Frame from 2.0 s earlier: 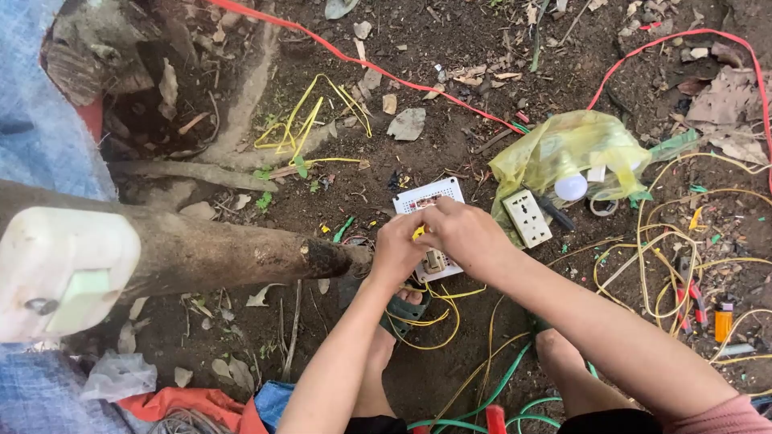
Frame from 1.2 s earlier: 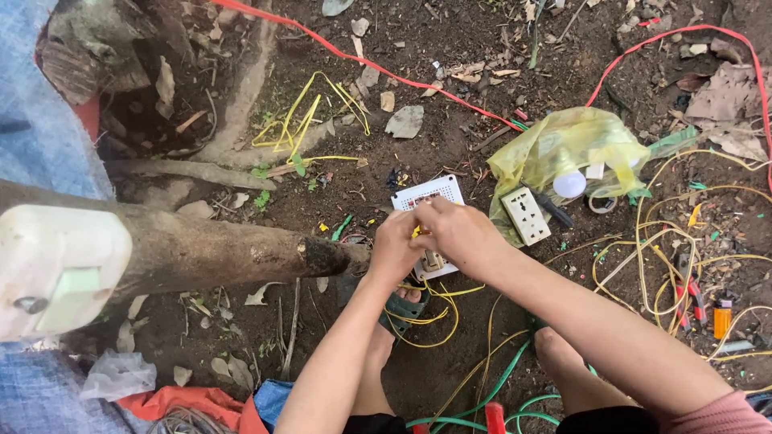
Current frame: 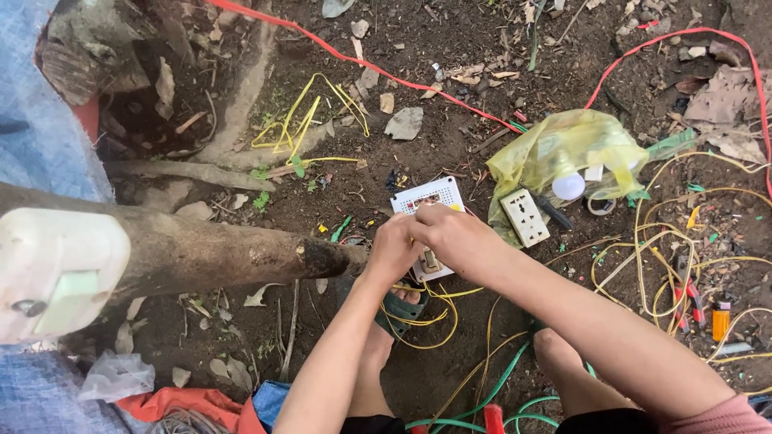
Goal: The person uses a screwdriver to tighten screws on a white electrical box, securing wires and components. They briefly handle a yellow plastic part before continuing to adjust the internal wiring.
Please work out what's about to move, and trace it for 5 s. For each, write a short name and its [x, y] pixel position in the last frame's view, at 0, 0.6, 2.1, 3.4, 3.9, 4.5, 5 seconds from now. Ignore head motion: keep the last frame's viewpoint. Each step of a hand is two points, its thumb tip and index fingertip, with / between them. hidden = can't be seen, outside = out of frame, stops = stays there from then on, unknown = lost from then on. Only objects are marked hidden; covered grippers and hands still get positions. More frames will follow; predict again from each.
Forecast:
orange-handled screwdriver: hidden hidden [451, 257] [460, 236] [467, 207] [469, 214] [467, 218]
left hand: [421, 234]/[420, 239] [429, 234]/[423, 232] [454, 272]/[465, 251] [456, 253]/[448, 241] [414, 248]/[412, 214] stops
right hand: [418, 238]/[424, 238] [415, 242]/[426, 228] [453, 236]/[439, 219] [449, 236]/[449, 212] [461, 213]/[464, 193] [459, 223]/[467, 204] [459, 228]/[474, 219]

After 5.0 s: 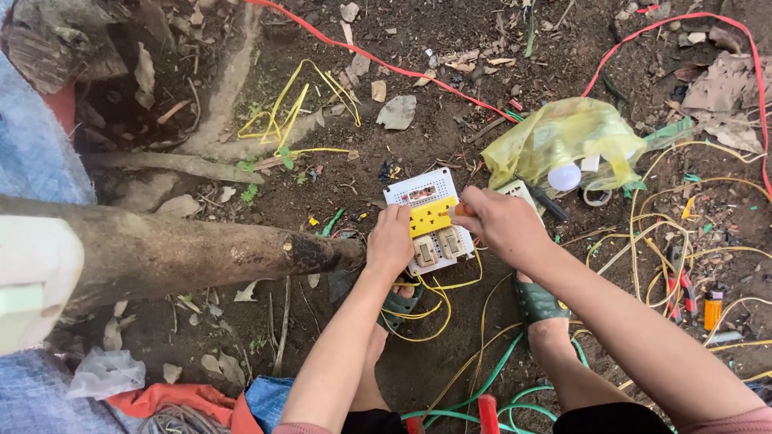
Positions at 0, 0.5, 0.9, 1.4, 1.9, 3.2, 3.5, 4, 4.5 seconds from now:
orange-handled screwdriver: [461, 211] [452, 215] [462, 213] [464, 213] [465, 212] [451, 217] [447, 217] [496, 226] [546, 235]
left hand: [407, 239]/[407, 211] [407, 240]/[406, 211] [407, 239]/[408, 212] [406, 238]/[408, 212] [406, 239]/[408, 213] [407, 243]/[409, 214] [405, 241]/[408, 212] [412, 243]/[410, 213] [425, 243]/[420, 208]
right hand: [453, 221]/[468, 212] [449, 234]/[460, 215] [460, 221]/[474, 208] [465, 219]/[478, 208] [465, 217]/[482, 207] [467, 221]/[474, 220] [451, 229]/[458, 219] [461, 236]/[449, 242] [469, 237]/[456, 200]

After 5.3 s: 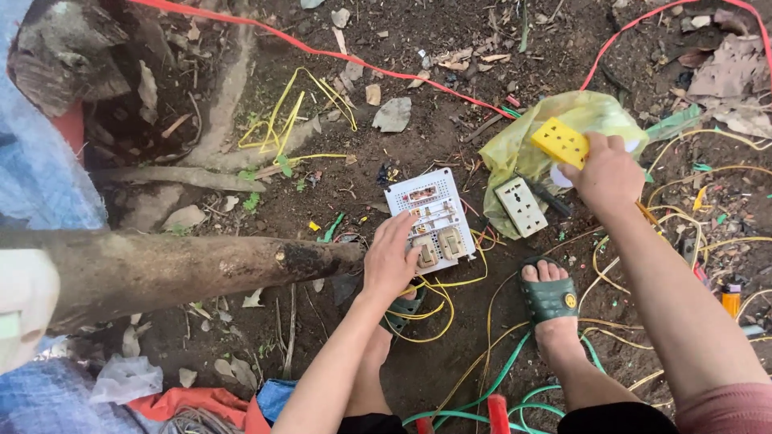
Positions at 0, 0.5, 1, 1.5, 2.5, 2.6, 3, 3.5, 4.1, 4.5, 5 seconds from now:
orange-handled screwdriver: [644, 211] [596, 203] [585, 200] [586, 198] [513, 213] [513, 212] [510, 205] [492, 208] stops
left hand: [418, 248]/[415, 216] [419, 252]/[416, 222] [410, 253]/[409, 226] [412, 256]/[409, 230] [421, 263]/[419, 237] stops
right hand: [558, 164]/[590, 137] [528, 170]/[533, 173] [521, 167]/[527, 165] [520, 174]/[527, 171] [444, 216]/[446, 212] [444, 214]/[447, 212] [443, 217]/[450, 217] [425, 214]/[428, 212] stops

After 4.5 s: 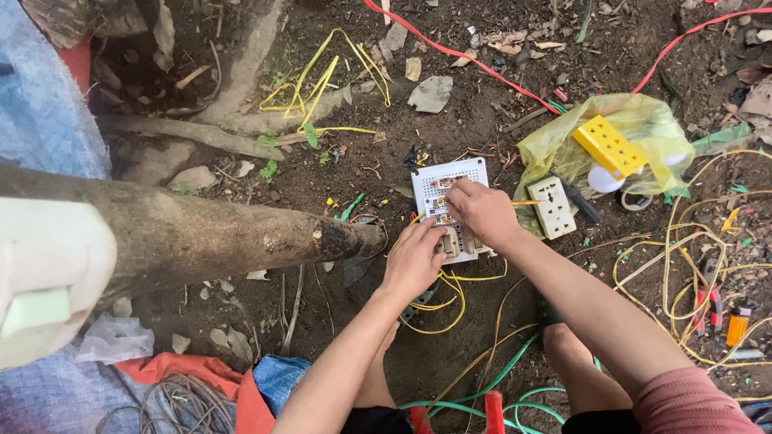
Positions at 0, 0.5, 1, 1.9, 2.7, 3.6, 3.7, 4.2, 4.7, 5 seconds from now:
orange-handled screwdriver: [520, 203] [521, 200] [519, 196] [510, 189] [514, 194] [522, 206] [535, 212] [487, 193] [483, 200] [464, 203]
left hand: [443, 257]/[444, 229] [441, 258]/[444, 231] [442, 257]/[445, 230] [441, 257]/[443, 231] [442, 256]/[444, 231] [443, 258]/[445, 231] [443, 257]/[445, 231] [445, 227]/[444, 203] stops
right hand: [448, 206]/[458, 205] [452, 202]/[460, 204] [453, 201]/[461, 204] [449, 202]/[451, 203] [449, 204]/[456, 204] [445, 206]/[450, 195] [462, 197]/[460, 183] [470, 198]/[473, 187] [464, 205]/[470, 193] [462, 210]/[464, 203]

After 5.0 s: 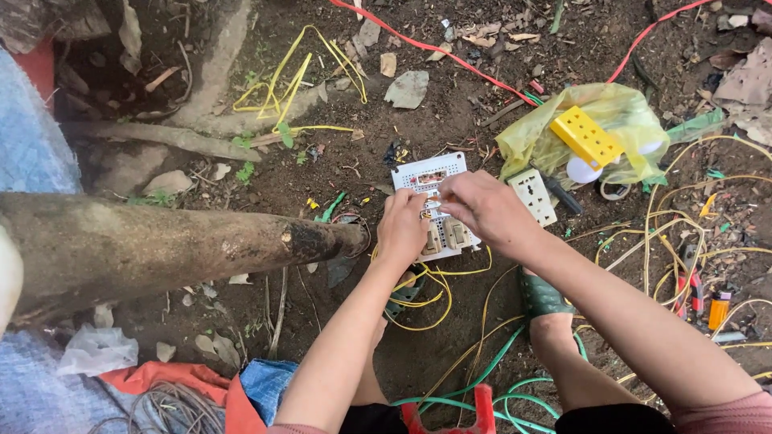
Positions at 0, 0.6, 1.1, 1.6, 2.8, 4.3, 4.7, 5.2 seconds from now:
orange-handled screwdriver: [442, 199] [440, 197] [440, 198] [440, 200] [452, 196] [463, 203] [460, 205] [458, 211]
right hand: [439, 207]/[441, 200] [442, 206]/[448, 200] [443, 205]/[445, 198] [441, 208]/[443, 199] [449, 206]/[454, 194] [458, 209]/[462, 196] [456, 210]/[458, 197] [455, 215]/[457, 205]

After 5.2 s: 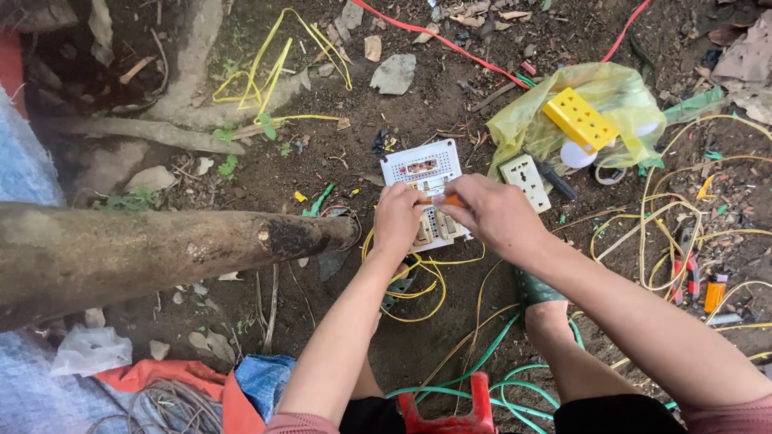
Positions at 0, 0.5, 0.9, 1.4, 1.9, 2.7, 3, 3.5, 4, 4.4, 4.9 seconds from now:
orange-handled screwdriver: [446, 200] [445, 202] [442, 204] hidden hidden hidden hidden [458, 205] [459, 206] [466, 201] [466, 198]
right hand: [443, 205]/[445, 195] [442, 210]/[444, 198] [441, 211]/[443, 201] [417, 221]/[424, 204] [435, 211]/[429, 212] [438, 214]/[441, 213] [438, 213]/[443, 211] [455, 213]/[455, 201] [455, 212]/[456, 202] [464, 211]/[464, 197] [469, 208]/[469, 198]

